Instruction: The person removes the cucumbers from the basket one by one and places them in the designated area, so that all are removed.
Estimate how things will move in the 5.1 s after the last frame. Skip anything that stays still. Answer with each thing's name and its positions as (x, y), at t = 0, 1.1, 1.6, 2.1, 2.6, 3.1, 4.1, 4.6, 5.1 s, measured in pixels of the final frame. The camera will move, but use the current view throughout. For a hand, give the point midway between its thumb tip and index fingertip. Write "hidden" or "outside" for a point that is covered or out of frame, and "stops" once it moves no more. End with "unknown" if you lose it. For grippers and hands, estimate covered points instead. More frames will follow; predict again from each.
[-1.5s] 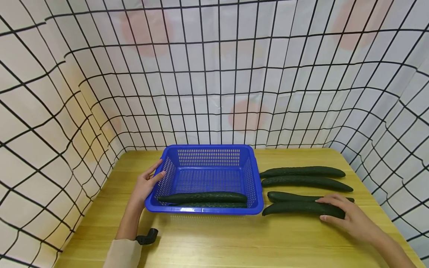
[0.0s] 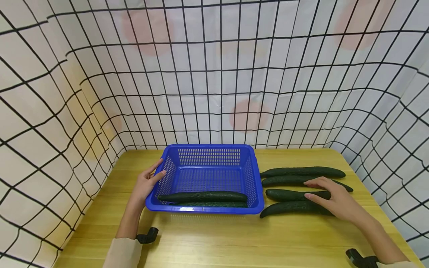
dark green cucumber: (203, 197) (203, 197) (203, 197) (203, 197) (203, 197) (204, 198) (206, 185) (208, 169) (232, 161)
right hand: (307, 190) (247, 173) (225, 176) (214, 181) (214, 189) (215, 196) (210, 186) (216, 168) (239, 162)

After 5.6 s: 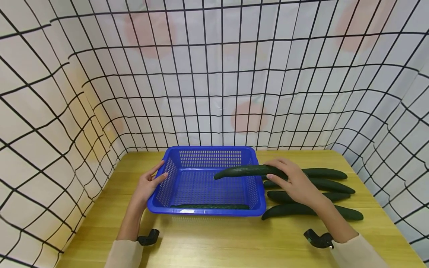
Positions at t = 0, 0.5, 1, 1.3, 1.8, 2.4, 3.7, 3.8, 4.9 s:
dark green cucumber: (261, 170) (290, 176) (308, 193) (316, 204) (316, 218) (314, 221) stops
right hand: (269, 169) (299, 176) (319, 192) (328, 202) (320, 215) (315, 220) (272, 176) (265, 173) (213, 186)

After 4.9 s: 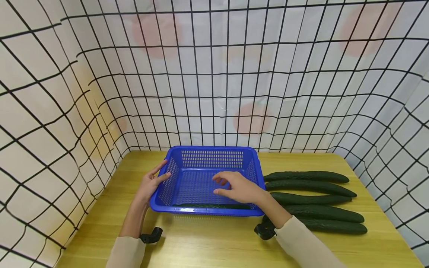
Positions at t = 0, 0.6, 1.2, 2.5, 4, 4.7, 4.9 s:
dark green cucumber: (212, 206) (212, 206) (215, 203) (219, 183) (296, 195) (315, 218) (315, 225)
right hand: (215, 186) (217, 204) (218, 204) (221, 184) (297, 193) (319, 218) (319, 225)

